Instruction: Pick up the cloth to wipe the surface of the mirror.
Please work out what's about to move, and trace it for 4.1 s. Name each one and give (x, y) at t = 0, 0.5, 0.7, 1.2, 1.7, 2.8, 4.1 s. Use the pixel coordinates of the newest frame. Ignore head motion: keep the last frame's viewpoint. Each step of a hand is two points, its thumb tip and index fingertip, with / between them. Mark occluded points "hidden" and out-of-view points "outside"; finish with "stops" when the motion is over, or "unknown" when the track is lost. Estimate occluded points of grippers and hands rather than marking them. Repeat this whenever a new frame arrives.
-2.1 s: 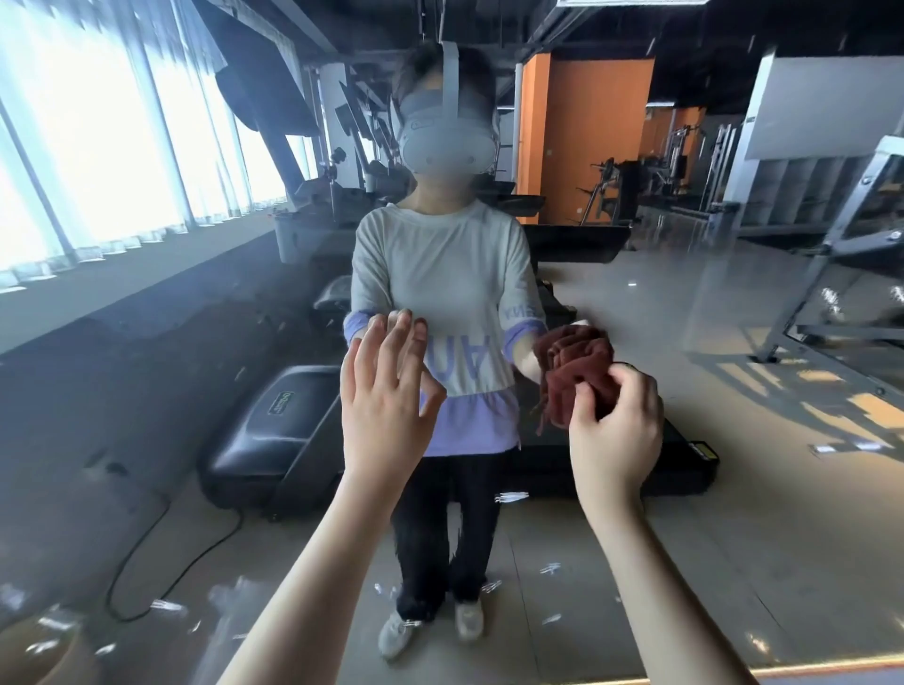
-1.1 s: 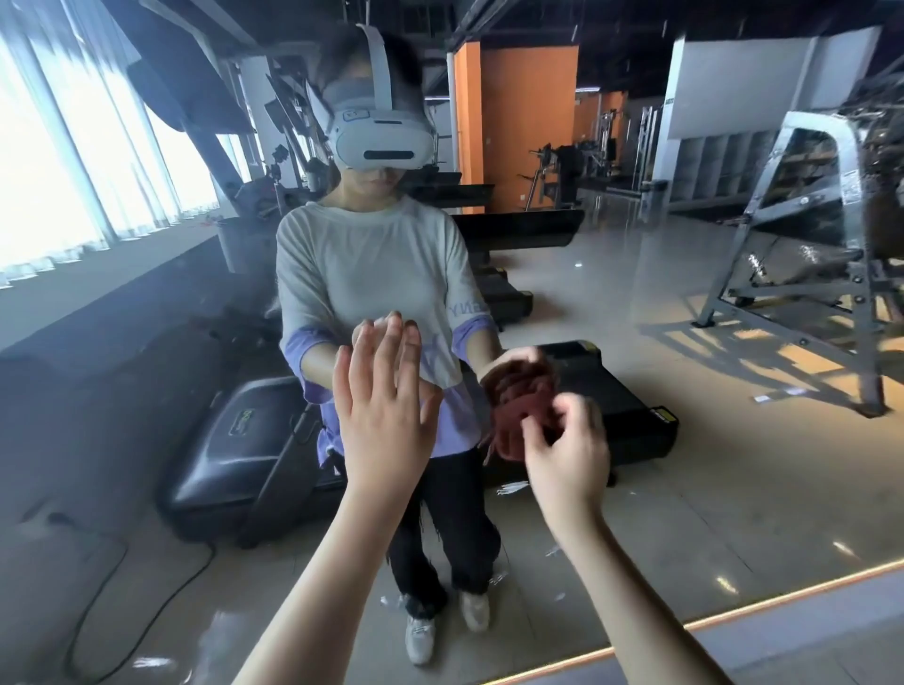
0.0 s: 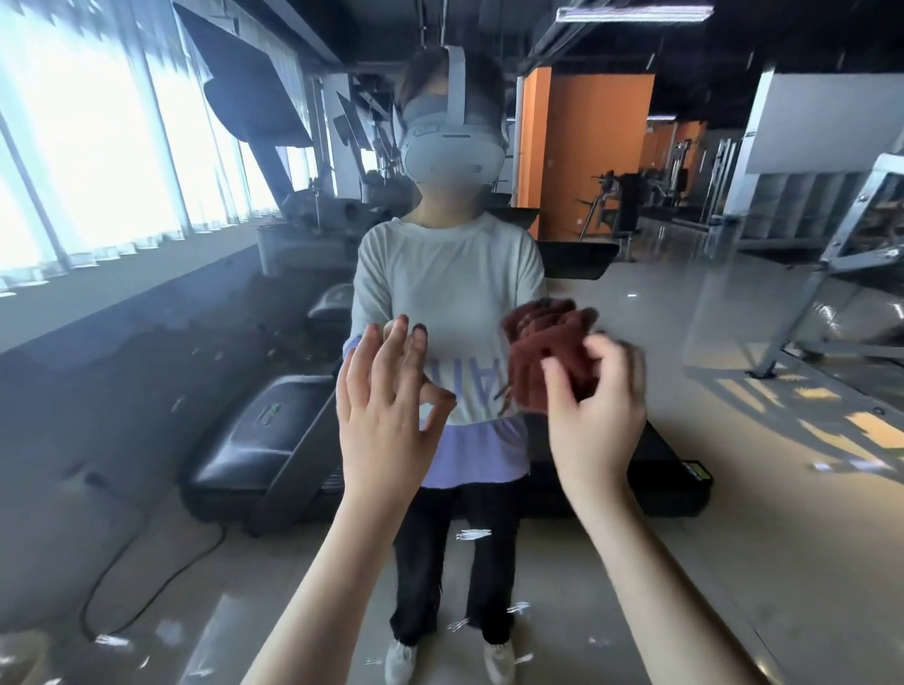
dark red cloth: (552, 360) (586, 298) (536, 319) (609, 349) (550, 443) (600, 360) (638, 401)
left hand: (439, 383)/(407, 326) (438, 383)/(406, 328) (447, 386)/(408, 328) (450, 385)/(410, 329) (448, 382)/(428, 338) (472, 392)/(463, 347) (508, 381)/(506, 334)
right hand: (559, 356)/(582, 345) (586, 294)/(612, 276) (543, 320)/(558, 297) (615, 352)/(636, 328) (555, 447)/(574, 428) (609, 355)/(632, 326) (642, 397)/(659, 373)

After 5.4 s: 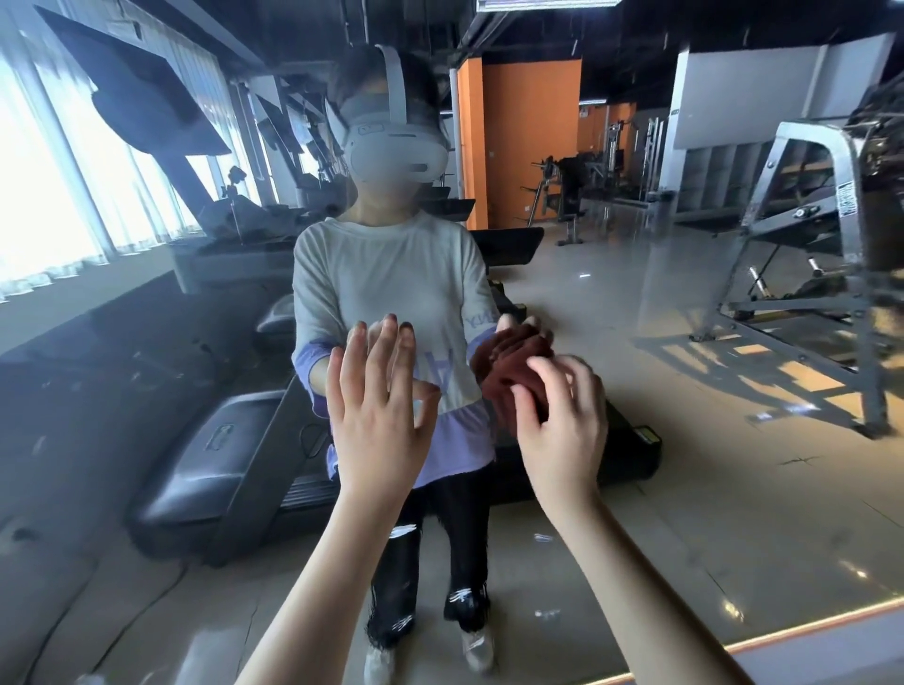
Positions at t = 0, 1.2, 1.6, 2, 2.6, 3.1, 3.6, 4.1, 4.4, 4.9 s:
dark red cloth: (517, 380) (606, 355) (608, 394) (588, 436) (619, 385) (631, 290) (612, 284) (660, 238) (596, 228) (644, 195)
left hand: (412, 373)/(393, 328) (457, 376)/(447, 319) (457, 373)/(449, 319) (462, 374)/(450, 320) (500, 375)/(497, 326) (504, 376)/(495, 331) (536, 363)/(530, 315) (531, 357)/(523, 309) (538, 341)/(511, 297) (529, 343)/(512, 297)
right hand: (529, 378)/(535, 359) (611, 356)/(631, 333) (605, 397)/(634, 373) (582, 442)/(610, 419) (623, 384)/(646, 362) (637, 294)/(648, 267) (623, 283)/(627, 257) (667, 239)/(681, 206) (599, 228)/(608, 192) (649, 206)/(661, 169)

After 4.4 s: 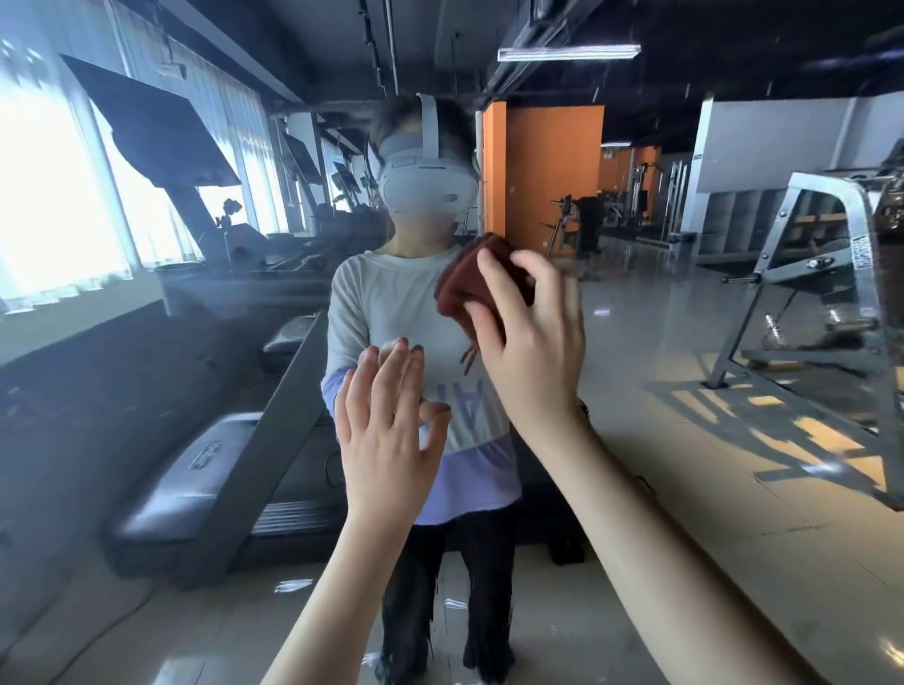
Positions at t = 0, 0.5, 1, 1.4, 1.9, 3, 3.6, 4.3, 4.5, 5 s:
dark red cloth: (477, 290) (526, 259) (543, 326) (572, 368) (560, 428) (562, 515) (599, 388) (643, 275) (596, 308) (645, 341)
left hand: (431, 397)/(406, 352) (427, 398)/(407, 351) (442, 393)/(405, 351) (439, 401)/(430, 357) (456, 406)/(435, 357) (467, 426)/(466, 383) (474, 405)/(473, 394) (511, 388)/(490, 343) (520, 392)/(491, 343) (532, 391)/(488, 345)
right hand: (480, 290)/(488, 254) (531, 271)/(542, 234) (553, 337)/(563, 306) (577, 376)/(599, 342) (555, 437)/(586, 406) (552, 525)/(587, 498) (609, 391)/(629, 361) (655, 272)/(678, 232) (611, 313)/(622, 273) (654, 345)/(672, 314)

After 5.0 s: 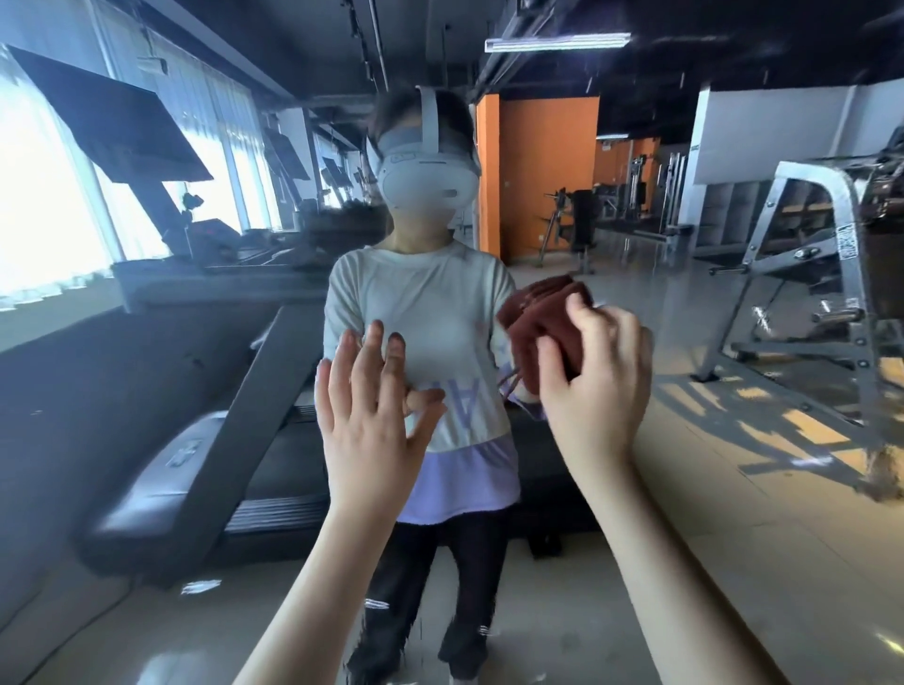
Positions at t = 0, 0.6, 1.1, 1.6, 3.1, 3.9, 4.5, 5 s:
dark red cloth: (545, 332) (510, 416) (533, 443) (596, 417) (650, 357) (607, 466) (672, 381) (716, 289)
left hand: (431, 385)/(383, 338) (431, 383)/(382, 338) (428, 384)/(382, 337) (422, 388)/(403, 343) (494, 388)/(464, 341) (495, 389)/(478, 343) (535, 390)/(531, 341) (568, 387)/(529, 344)
right hand: (552, 336)/(572, 303) (515, 421)/(538, 384) (536, 453)/(561, 414) (598, 422)/(630, 397) (653, 360)/(675, 329) (603, 471)/(634, 434) (687, 383)/(702, 346) (725, 290)/(745, 244)

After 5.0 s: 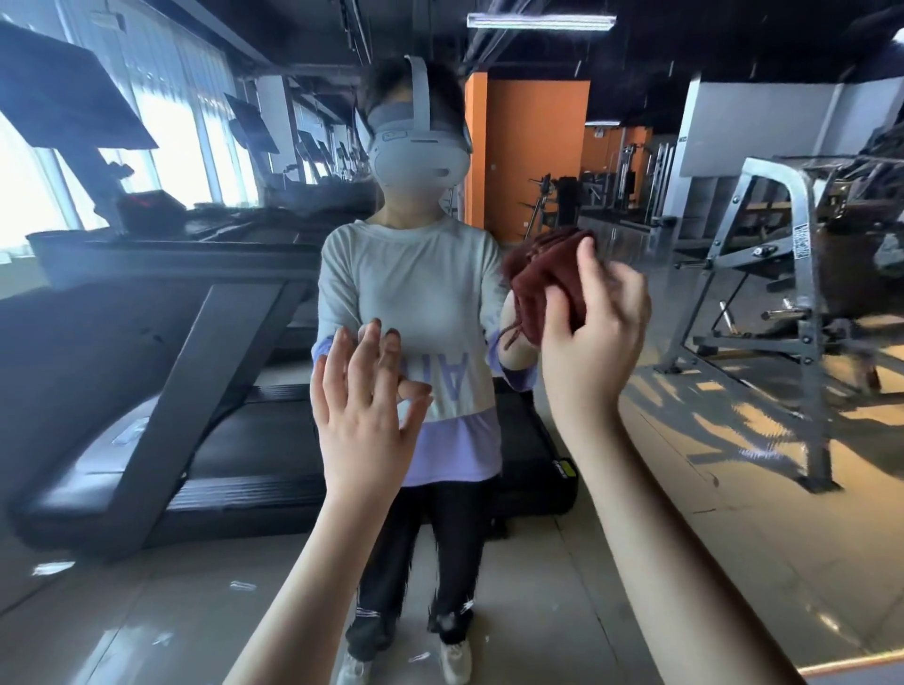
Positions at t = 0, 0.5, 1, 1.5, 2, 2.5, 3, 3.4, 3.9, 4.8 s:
dark red cloth: (551, 287) (540, 328) (550, 386) (572, 429) (577, 432) (579, 352) (606, 319) (629, 360) (642, 411) (620, 441)
left hand: (416, 379)/(376, 334) (419, 381)/(379, 334) (416, 381)/(378, 336) (418, 378)/(380, 337) (436, 381)/(418, 337) (507, 369)/(482, 319) (520, 370)/(482, 321) (518, 372)/(482, 323) (521, 371)/(483, 329) (558, 388)/(540, 336)
right hand: (557, 287)/(579, 242) (554, 339)/(565, 292) (552, 392)/(578, 352) (572, 439)/(608, 410) (579, 435)/(607, 404) (588, 355)/(601, 316) (621, 325)/(630, 298) (638, 371)/(656, 348) (644, 414)/(667, 405) (621, 447)/(643, 425)

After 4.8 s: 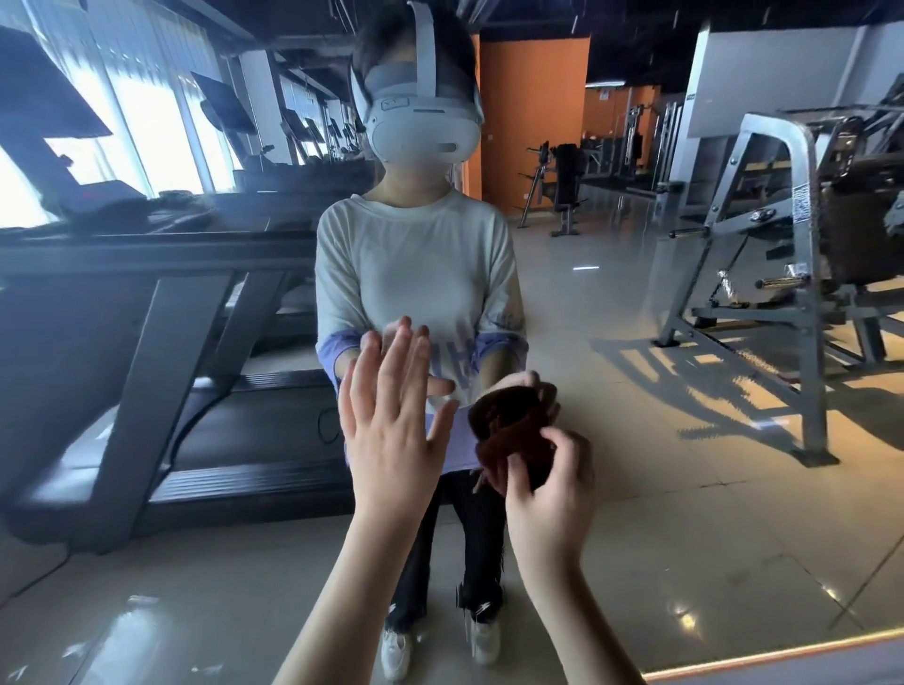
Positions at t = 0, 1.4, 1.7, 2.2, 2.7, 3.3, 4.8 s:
dark red cloth: (514, 445) (636, 344) (604, 388) (612, 424) (540, 471) (634, 396) (710, 291)
left hand: (442, 390)/(413, 334) (459, 378)/(413, 338) (483, 390)/(451, 348) (483, 397)/(457, 350) (479, 398)/(456, 349) (475, 393)/(451, 348) (544, 376)/(520, 327)
right hand: (515, 451)/(540, 427) (639, 350)/(665, 333) (605, 398)/(637, 379) (609, 435)/(650, 410) (534, 487)/(567, 444) (641, 410)/(667, 389) (724, 289)/(753, 259)

